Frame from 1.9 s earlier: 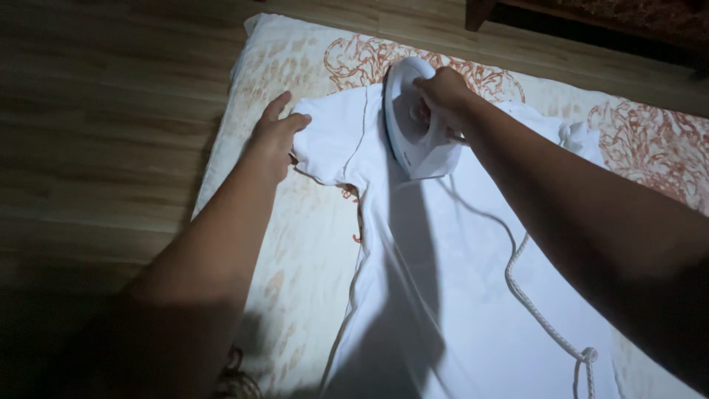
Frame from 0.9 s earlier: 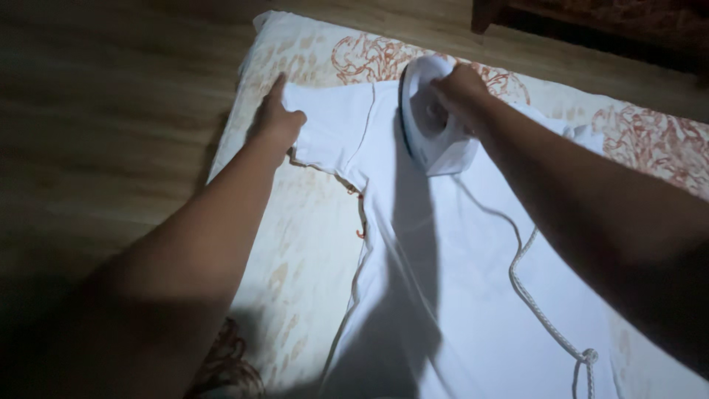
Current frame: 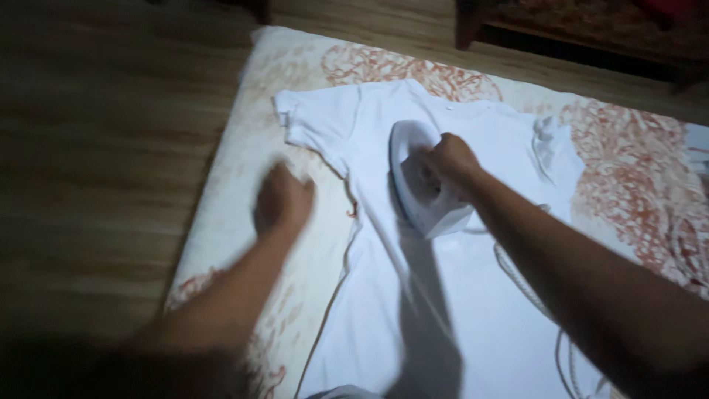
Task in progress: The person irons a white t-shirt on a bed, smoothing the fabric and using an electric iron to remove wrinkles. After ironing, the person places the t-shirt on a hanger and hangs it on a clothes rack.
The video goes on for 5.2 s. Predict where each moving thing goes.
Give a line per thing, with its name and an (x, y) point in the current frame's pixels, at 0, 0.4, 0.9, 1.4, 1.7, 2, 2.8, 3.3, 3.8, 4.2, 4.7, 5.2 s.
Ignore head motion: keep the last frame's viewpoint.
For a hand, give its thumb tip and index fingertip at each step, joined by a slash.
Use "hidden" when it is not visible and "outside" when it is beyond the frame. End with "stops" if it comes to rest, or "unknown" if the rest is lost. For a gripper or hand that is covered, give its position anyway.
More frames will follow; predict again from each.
white electric iron: (427, 181) (430, 188) (440, 287) (424, 349) (419, 340) (402, 316) (372, 202) (389, 326) outside (383, 386) (392, 222) (398, 180)
white t-shirt: (460, 244) (465, 265) (472, 302) (464, 280) (464, 280) (450, 257) (452, 269) (457, 268) (466, 278) (454, 262) (454, 262) (446, 257)
left hand: (310, 176)/(283, 164) (342, 336)/(318, 309) (303, 398)/(278, 395) (303, 252)/(291, 234) (326, 174)/(318, 152) (313, 140)/(317, 127) (327, 256)/(311, 230) outside/(293, 390) (274, 366)/(273, 360) (289, 291)/(279, 273) (294, 137)/(271, 137) (302, 164)/(282, 169)
right hand: (419, 151)/(433, 161) (419, 156)/(429, 174) (423, 253)/(433, 270) (408, 323)/(433, 304) (412, 313)/(431, 294) (395, 291)/(414, 272) (362, 173)/(377, 190) (375, 291)/(395, 288) outside (373, 348)/(401, 341) (387, 183)/(409, 187) (391, 145)/(403, 165)

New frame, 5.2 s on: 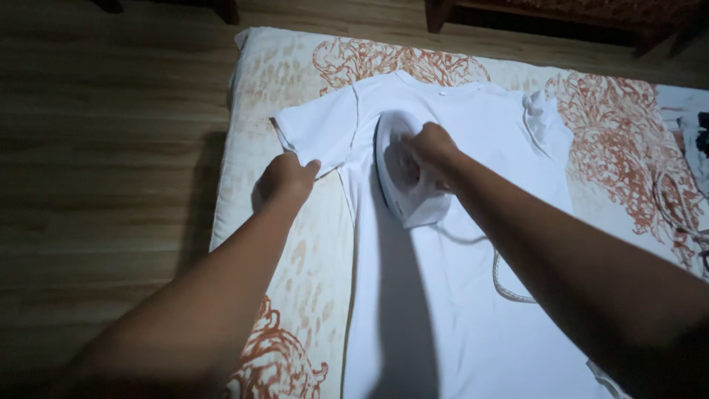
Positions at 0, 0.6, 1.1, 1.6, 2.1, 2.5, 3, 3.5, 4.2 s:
white electric iron: (410, 172) (428, 237) (390, 170) (391, 139) (370, 107) (384, 155) (342, 110) (361, 134) (425, 215)
white t-shirt: (465, 238) (472, 210) (481, 205) (464, 205) (471, 198) (459, 212) (464, 200) (464, 200) (470, 210)
left hand: (317, 166)/(297, 173) (288, 92)/(276, 84) (281, 115)/(261, 105) (316, 134)/(296, 138) (310, 151)/(298, 144) (292, 141)/(278, 126) (309, 166)/(291, 155) (273, 156)/(272, 165) (313, 106)/(308, 106)
right hand: (401, 139)/(413, 157) (420, 210)/(440, 203) (389, 134)/(397, 142) (374, 110)/(381, 117) (355, 80)/(366, 83) (370, 142)/(370, 120) (323, 95)/(330, 67) (356, 136)/(350, 137) (413, 200)/(433, 185)

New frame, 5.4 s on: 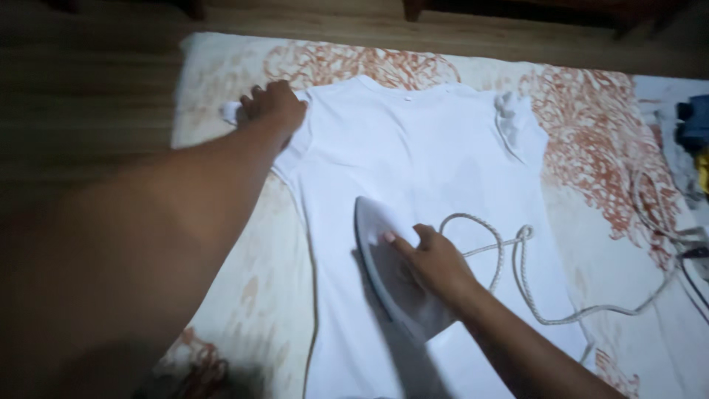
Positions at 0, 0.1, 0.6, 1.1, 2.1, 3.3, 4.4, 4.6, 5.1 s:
white electric iron: (401, 269) (400, 265) (365, 128) (379, 154) (431, 142) (455, 123) outside outside (525, 347)
white t-shirt: (427, 227) (428, 221) (426, 219) (432, 228) (435, 232) (428, 226) (417, 272) (419, 264) (414, 254)
left hand: (306, 105)/(287, 91) (303, 98)/(288, 85) (293, 94)/(276, 80) (262, 126)/(229, 108) (261, 130)/(220, 102) (319, 250)/(299, 250) (292, 397)/(278, 393) (292, 392)/(277, 390) (287, 381)/(271, 377)
right hand: (387, 237)/(417, 235) (385, 227)/(411, 233) (346, 93)/(369, 103) (365, 120)/(388, 123) (419, 105)/(437, 125) (449, 83)/(461, 103) outside outside (519, 305)/(530, 330)

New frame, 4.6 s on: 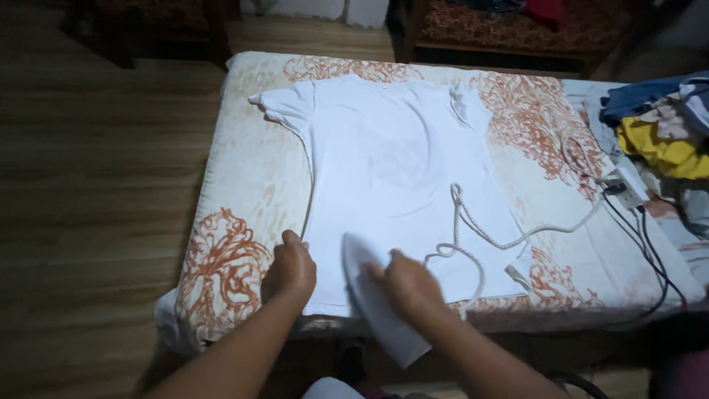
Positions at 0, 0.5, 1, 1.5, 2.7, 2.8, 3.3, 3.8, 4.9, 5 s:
white electric iron: (384, 301) (474, 232) (435, 288) (418, 269) (402, 98) (403, 96) (408, 177) (409, 247) (386, 127) (384, 120)
white t-shirt: (397, 188) (393, 186) (392, 191) (387, 188) (385, 178) stops
left hand: (304, 242)/(293, 248) (301, 243)/(288, 245) (308, 241)/(295, 243) (304, 240)/(291, 243) (355, 171)/(344, 148) (356, 171)/(346, 147) (377, 160)/(367, 144) (419, 198)/(389, 183) (390, 93)/(376, 84) (389, 89)/(376, 77)
right hand: (369, 267)/(390, 272) (466, 200)/(477, 221) (423, 251)/(448, 246) (408, 234)/(423, 249) (392, 72)/(402, 82) (391, 69)/(400, 79) (393, 146)/(406, 172) (415, 205)/(412, 211) (479, 132)/(485, 131) (465, 127)/(478, 125)

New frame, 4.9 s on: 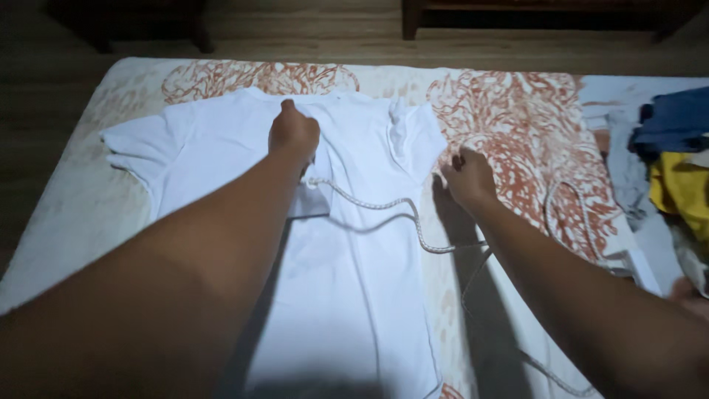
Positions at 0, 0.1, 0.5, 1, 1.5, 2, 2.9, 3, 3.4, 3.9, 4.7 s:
white electric iron: (304, 166) (302, 156) (304, 168) (308, 144) (340, 153) (362, 160) (390, 188) (391, 187) (401, 143) (425, 191) (404, 161)
white t-shirt: (299, 244) (299, 244) (290, 242) (292, 233) (289, 239) (288, 234) (270, 215) (268, 217) stops
left hand: (302, 121)/(288, 105) (302, 114)/(289, 95) (328, 137)/(321, 110) (316, 107)/(307, 85) (360, 121)/(358, 95) (384, 126)/(377, 103) (413, 161)/(409, 136) (415, 160)/(410, 134) (422, 109)/(418, 87) (448, 152)/(435, 129) (428, 129)/(425, 110)
right hand: (444, 166)/(457, 162) (427, 156)/(449, 151) (445, 156)/(446, 161) (441, 163)/(449, 139) (446, 177)/(461, 146) (442, 175)/(465, 144) (448, 139)/(459, 133) (455, 139)/(466, 128) (447, 172)/(472, 160) (473, 196)/(478, 187) (459, 206)/(457, 204)

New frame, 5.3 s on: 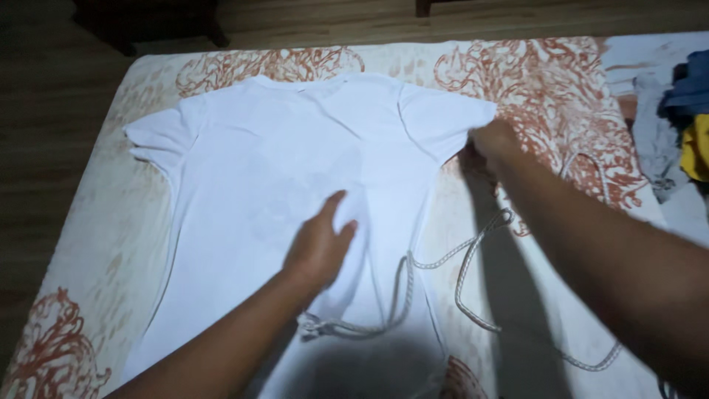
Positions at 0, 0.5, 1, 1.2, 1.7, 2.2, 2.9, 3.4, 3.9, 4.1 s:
white electric iron: (332, 264) (393, 198) (400, 225) (386, 274) outside (401, 293) (406, 239) outside outside (396, 379)
white t-shirt: (294, 216) (295, 219) (295, 219) (296, 229) (297, 265) (293, 265) (288, 258) (286, 258) (301, 253) (303, 251)
left hand: (353, 223)/(340, 190) (423, 153)/(411, 126) (423, 184)/(409, 156) (413, 230)/(400, 196) outside/(409, 371) (429, 244)/(406, 215) (423, 195)/(404, 171) (457, 374)/(425, 324) outside/(383, 354) (414, 334)/(385, 293)
right hand: (471, 134)/(471, 140) (461, 167)/(471, 158) (446, 350)/(474, 351) (461, 388)/(470, 366) outside/(497, 387) outside outside outside outside outside

